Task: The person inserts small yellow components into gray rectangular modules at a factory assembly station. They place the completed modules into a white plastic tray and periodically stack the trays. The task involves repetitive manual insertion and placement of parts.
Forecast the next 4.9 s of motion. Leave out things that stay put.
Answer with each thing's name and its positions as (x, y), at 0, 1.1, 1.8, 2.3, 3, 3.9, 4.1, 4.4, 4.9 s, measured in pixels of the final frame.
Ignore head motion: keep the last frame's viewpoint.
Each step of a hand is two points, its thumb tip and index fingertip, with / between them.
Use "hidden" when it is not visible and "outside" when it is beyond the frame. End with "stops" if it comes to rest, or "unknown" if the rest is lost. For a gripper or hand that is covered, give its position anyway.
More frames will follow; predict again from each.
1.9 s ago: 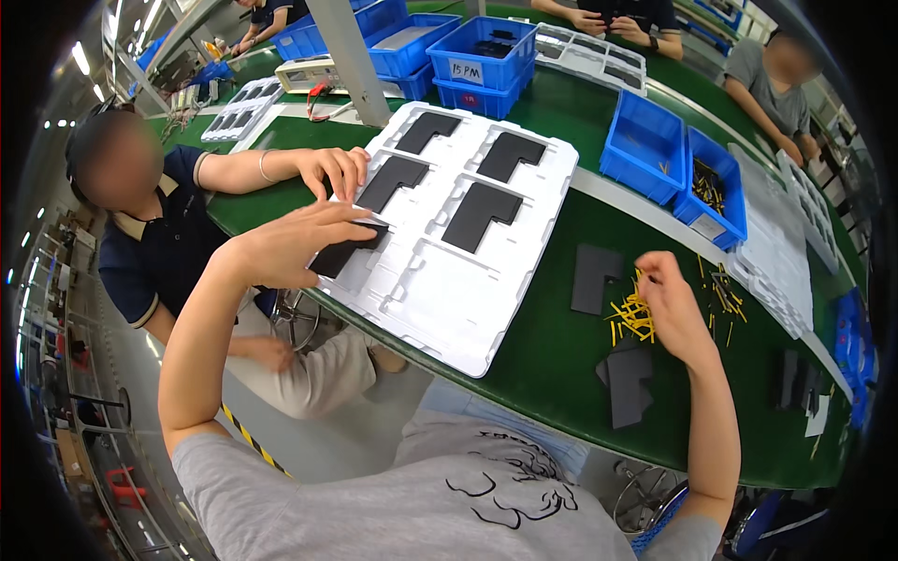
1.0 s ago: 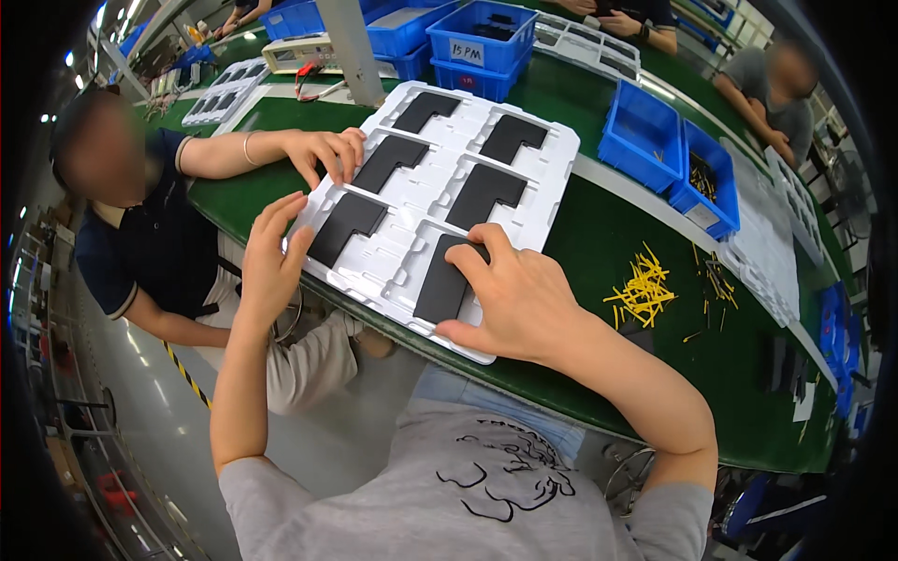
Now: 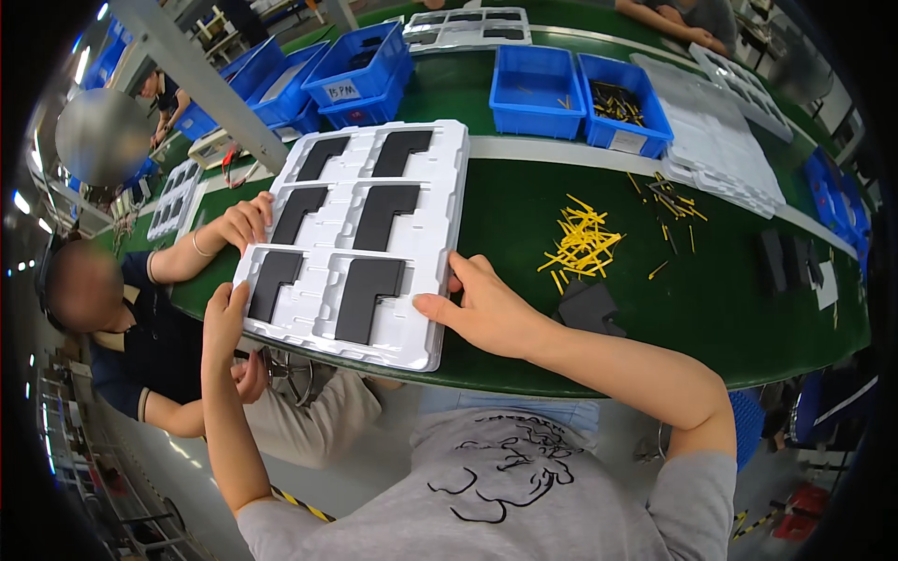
dark gray L-shaped module: (274, 280) (268, 248) (520, 90) stops
dark gray L-shaped module: (366, 296) (407, 248) (619, 103) stops
white tray stack filled with modules: (351, 236) (373, 179) (567, 80) (569, 84) (570, 77) stops
empty white plastic tray: (713, 133) (713, 133) (713, 133) (713, 133) (716, 136) (509, 109) (415, 132) (350, 248) (401, 252)
left hand: (242, 286)/(241, 303) (220, 264)/(229, 257) (484, 94)/(463, 101) (484, 92)/(454, 98) (566, 293)/(573, 274) (438, 154)/(423, 120) (331, 204)/(308, 167) (248, 302)/(242, 262) (303, 232)/(286, 195)
right hand: (417, 305)/(438, 275) (483, 272)/(502, 176) (653, 115)/(644, 104) (686, 68)/(685, 59) (717, 182)/(712, 161) (593, 203)/(576, 184) (592, 198)/(587, 149) (658, 176)/(659, 143) (663, 172)/(654, 160)

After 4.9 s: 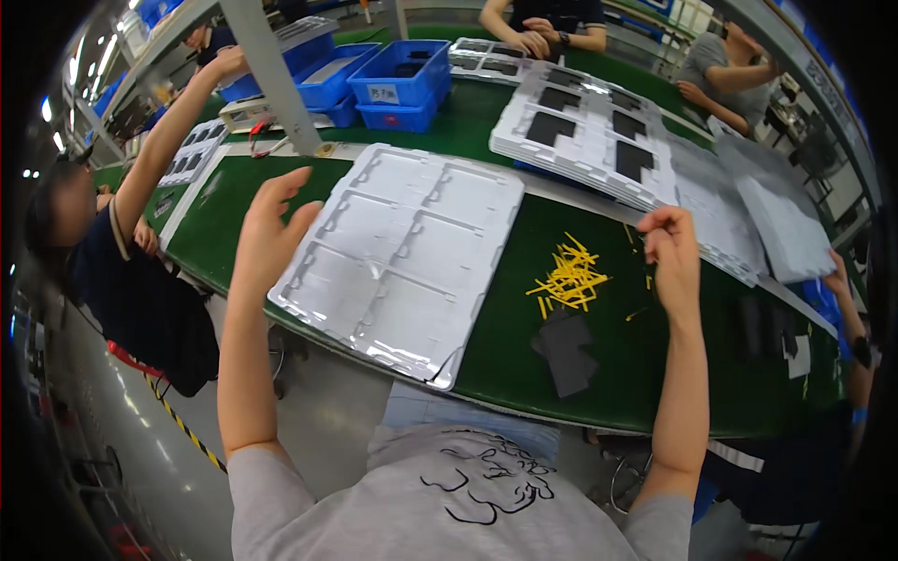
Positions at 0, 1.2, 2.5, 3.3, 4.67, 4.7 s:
dark gray L-shaped module: (567, 353) (567, 353) (563, 355) (540, 282) (536, 271) (537, 272)
small yellow component strip: hidden (585, 261) (580, 265) (567, 251) (561, 244) (562, 244)
left hand: (318, 216)/(310, 178) (535, 276)/(543, 266) (542, 370)/(573, 328) (546, 269)/(542, 253) (540, 250)/(546, 226) (539, 249)/(546, 225)
right hand: (653, 227)/(647, 215) (593, 270)/(592, 260) (586, 269)/(584, 261) (571, 260)/(572, 252) (575, 240)/(558, 252) (573, 242)/(557, 252)

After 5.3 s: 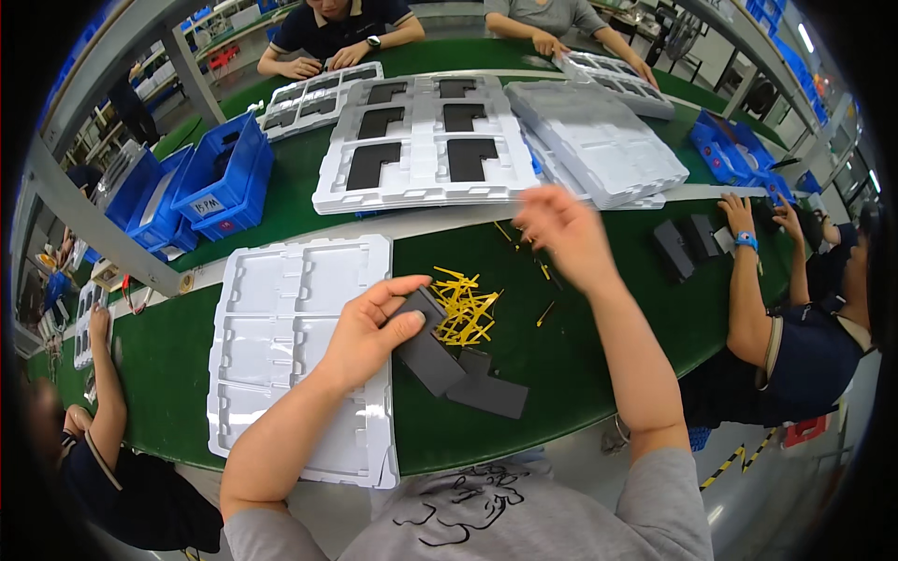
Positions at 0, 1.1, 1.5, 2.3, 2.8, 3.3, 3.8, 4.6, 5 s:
empty white plastic tray: (302, 344) (302, 344) (302, 344) (337, 384) (312, 410) (469, 286) (592, 132) stops
stack of empty white trays: (596, 140) (608, 129) (505, 96) (203, 293) (151, 356) (151, 337) (234, 301) (379, 255) (434, 206)
dark gray L-shaped module: (425, 341) (272, 292) (359, 279) hidden hidden hidden hidden hidden (299, 342)
left hand: (419, 314)/(422, 277) (265, 276)/(269, 252) (317, 253)/(355, 242) (141, 432)/(154, 385) (138, 490)/(138, 446) (135, 468)/(141, 425) (158, 435)/(174, 402) (266, 336)/(282, 315) (257, 295)/(297, 280)
right hand: (536, 213)/(530, 200) (632, 174)/(630, 169) (544, 214)/(560, 173) (367, 485)/(349, 455) (437, 470)/(432, 466) (662, 344)/(663, 342) (666, 177)/(667, 161) (520, 306)/(522, 228) (595, 246)/(600, 190)

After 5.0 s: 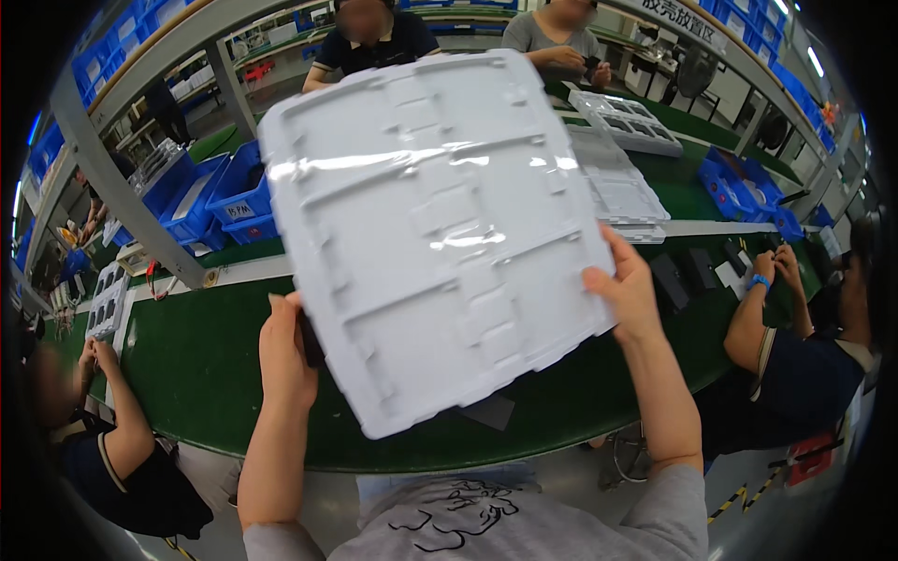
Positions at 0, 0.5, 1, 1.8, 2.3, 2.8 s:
stack of empty white trays: (442, 231) (627, 145) (596, 170) (600, 182) hidden hidden
empty white plastic tray: hidden hidden (596, 165) (600, 147) (389, 208) (281, 357)
dark gray L-shaped module: (310, 337) (282, 312) (282, 322) (289, 320) (186, 330) (199, 351)
left hand: (279, 289)/(315, 283) (264, 295)/(276, 286) (264, 305)/(274, 299) (276, 304)/(286, 294) (182, 334)/(170, 303) (193, 362)/(178, 326)
right hand: (583, 272)/(593, 222) (692, 186)/(694, 174) (659, 195)/(658, 185) (682, 161)/(677, 149) (517, 228)/(514, 181) (350, 395)/(349, 346)

